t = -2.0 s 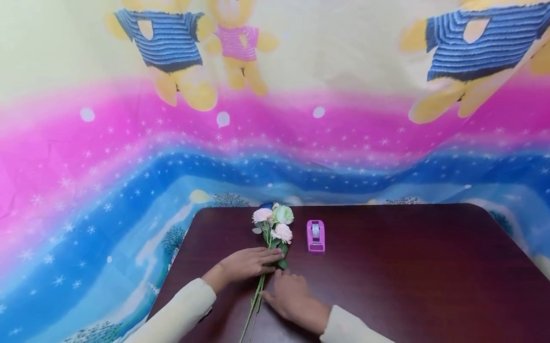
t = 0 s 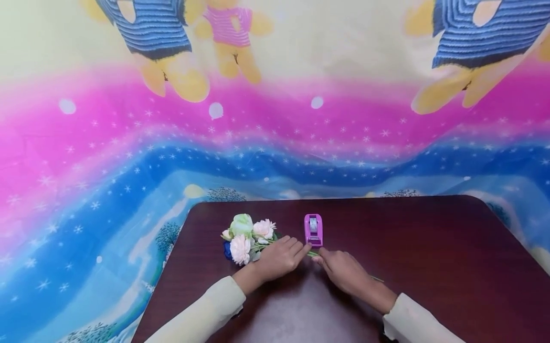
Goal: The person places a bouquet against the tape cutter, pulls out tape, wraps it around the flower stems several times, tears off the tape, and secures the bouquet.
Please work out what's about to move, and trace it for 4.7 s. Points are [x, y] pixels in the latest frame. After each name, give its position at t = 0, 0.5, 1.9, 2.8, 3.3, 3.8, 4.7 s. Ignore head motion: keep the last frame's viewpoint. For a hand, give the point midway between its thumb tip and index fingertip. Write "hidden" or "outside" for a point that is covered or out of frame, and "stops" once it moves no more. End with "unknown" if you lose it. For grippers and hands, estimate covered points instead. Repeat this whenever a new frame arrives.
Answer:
right hand: [318, 261] [317, 257] [322, 233] [322, 234] [322, 229] [324, 247] [322, 254]

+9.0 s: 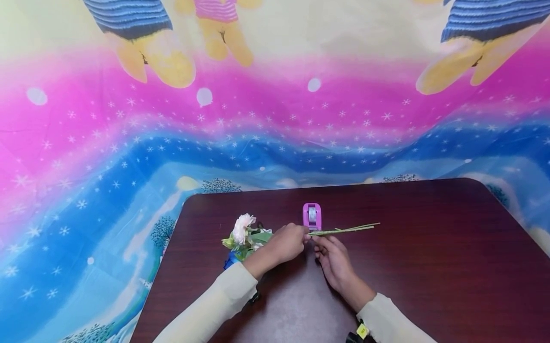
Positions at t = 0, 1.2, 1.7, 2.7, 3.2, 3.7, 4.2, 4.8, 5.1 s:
bouquet of artificial flowers: [256, 240] [256, 238] [255, 236] [258, 232] [259, 233] [258, 235] [259, 231] [262, 229] [263, 226]

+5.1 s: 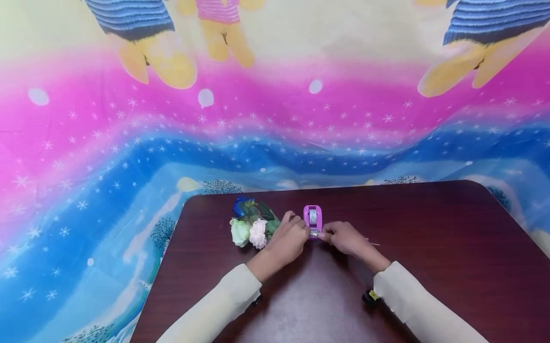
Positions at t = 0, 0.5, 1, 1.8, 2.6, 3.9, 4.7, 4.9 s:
bouquet of artificial flowers: [264, 228] [259, 231] [260, 231] [257, 249] [254, 248] [255, 243] [261, 235] [261, 233]
left hand: [306, 237] [309, 237] [311, 238] [315, 251] [313, 256] [311, 244] [305, 243] [305, 244]
right hand: [325, 239] [322, 237] [322, 241] [323, 247] [326, 255] [327, 243] stops

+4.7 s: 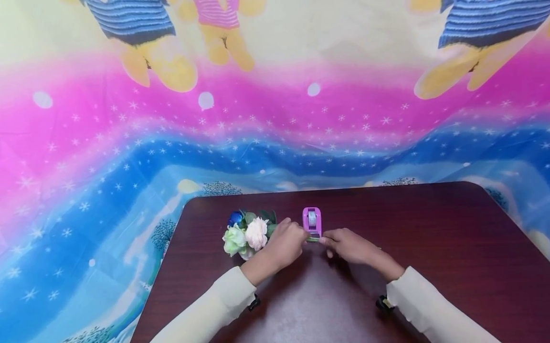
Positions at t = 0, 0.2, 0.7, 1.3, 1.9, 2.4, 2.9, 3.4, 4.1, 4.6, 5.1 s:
bouquet of artificial flowers: [260, 235] [261, 234] [260, 231] [258, 228] [258, 229] [257, 234] [256, 234] [256, 238] [259, 236] [261, 236] [259, 248]
left hand: [304, 244] [304, 245] [311, 237] [309, 239] [306, 240] [306, 237] [304, 238] [305, 237] [308, 237] [310, 240] [313, 253]

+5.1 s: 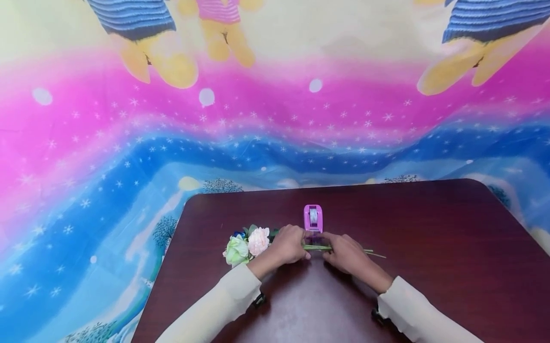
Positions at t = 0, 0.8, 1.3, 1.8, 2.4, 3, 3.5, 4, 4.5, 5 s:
bouquet of artificial flowers: [260, 246] [259, 249] [258, 243] [259, 235] [258, 228] [257, 240] [258, 241] [261, 240] stops
right hand: [324, 246] [326, 262] [330, 251] [329, 247] [322, 247] [327, 246] [324, 243] [324, 245] [322, 238] [321, 241]

